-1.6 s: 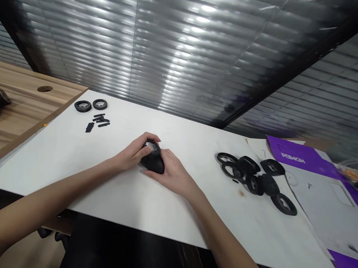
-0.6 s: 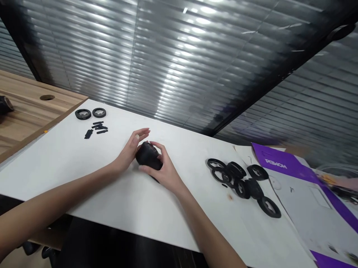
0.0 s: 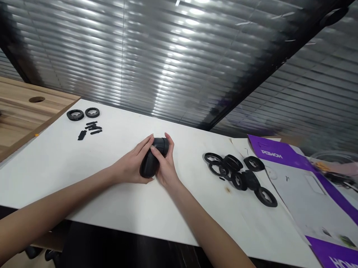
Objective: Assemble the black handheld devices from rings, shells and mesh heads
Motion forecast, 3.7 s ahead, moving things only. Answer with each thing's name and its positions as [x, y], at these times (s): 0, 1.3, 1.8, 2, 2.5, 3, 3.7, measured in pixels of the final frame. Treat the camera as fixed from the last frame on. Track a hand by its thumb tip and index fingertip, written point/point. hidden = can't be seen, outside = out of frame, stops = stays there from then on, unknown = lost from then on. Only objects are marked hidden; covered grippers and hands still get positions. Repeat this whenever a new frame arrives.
left hand: [151, 177]/[154, 137] [146, 175]/[153, 137] [154, 183]/[153, 138] [154, 181]/[153, 137] [149, 172]/[158, 141] [142, 144]/[137, 135] [143, 145]/[132, 132]
right hand: [152, 145]/[164, 135] [154, 147]/[159, 134] [154, 148]/[153, 142] [153, 146]/[154, 143] [160, 140]/[159, 144] stops

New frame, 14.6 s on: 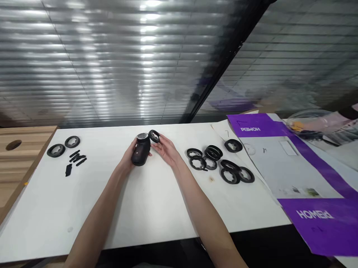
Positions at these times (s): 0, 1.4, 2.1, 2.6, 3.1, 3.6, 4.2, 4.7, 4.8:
black handheld device body: [141, 150] [144, 162] [140, 162] [144, 163] [148, 166] [150, 163] stops
black plastic ring: [154, 136] [154, 152] hidden hidden [159, 156] stops
left hand: [139, 136]/[146, 141] [151, 144]/[152, 151] [149, 143]/[151, 153] [153, 147]/[153, 145] [156, 150]/[155, 144] [154, 146]/[157, 142] [157, 148]/[159, 147] [154, 146]/[161, 146] [154, 145]/[159, 141]
right hand: [158, 137]/[156, 134] [153, 143]/[148, 145] [151, 147]/[143, 144] [150, 143]/[145, 142] [156, 146]/[145, 141] [160, 145]/[152, 140] [157, 146]/[147, 144] [156, 147]/[148, 151] [156, 147]/[150, 151]

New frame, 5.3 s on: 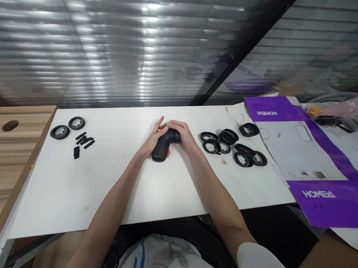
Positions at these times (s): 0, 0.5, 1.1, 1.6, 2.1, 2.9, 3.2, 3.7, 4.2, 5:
black handheld device body: [163, 145] [163, 145] [159, 143] [154, 141] [156, 139] [147, 132] [145, 131] [147, 132] [147, 132] [144, 120]
black plastic ring: [177, 136] [175, 135] [171, 133] hidden hidden [156, 121] [155, 121] [156, 122] [156, 120] [138, 112]
left hand: [167, 126]/[162, 116] [167, 125]/[159, 116] [163, 124]/[151, 119] [157, 120]/[164, 125] unknown
right hand: [167, 124]/[163, 129] [170, 117]/[163, 129] [169, 121]/[162, 128] [163, 123]/[158, 131] [164, 120]/[159, 120] [155, 126]/[153, 117] [153, 127]/[152, 113] [157, 123]/[152, 117] [157, 122]/[152, 115] [152, 123]/[152, 119]

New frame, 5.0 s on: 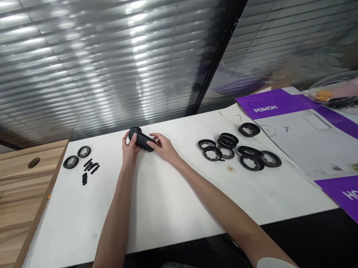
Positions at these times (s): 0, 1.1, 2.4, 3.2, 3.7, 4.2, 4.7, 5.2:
black plastic ring: [135, 133] [130, 134] stops
black handle shell cover: [149, 144] [153, 141] [158, 135] [158, 135] [157, 135] stops
right hand: [148, 141]/[148, 137] [146, 145]/[147, 136] [156, 133]/[158, 130] [156, 134]/[157, 130] [154, 135]/[156, 131] [154, 136]/[155, 131] stops

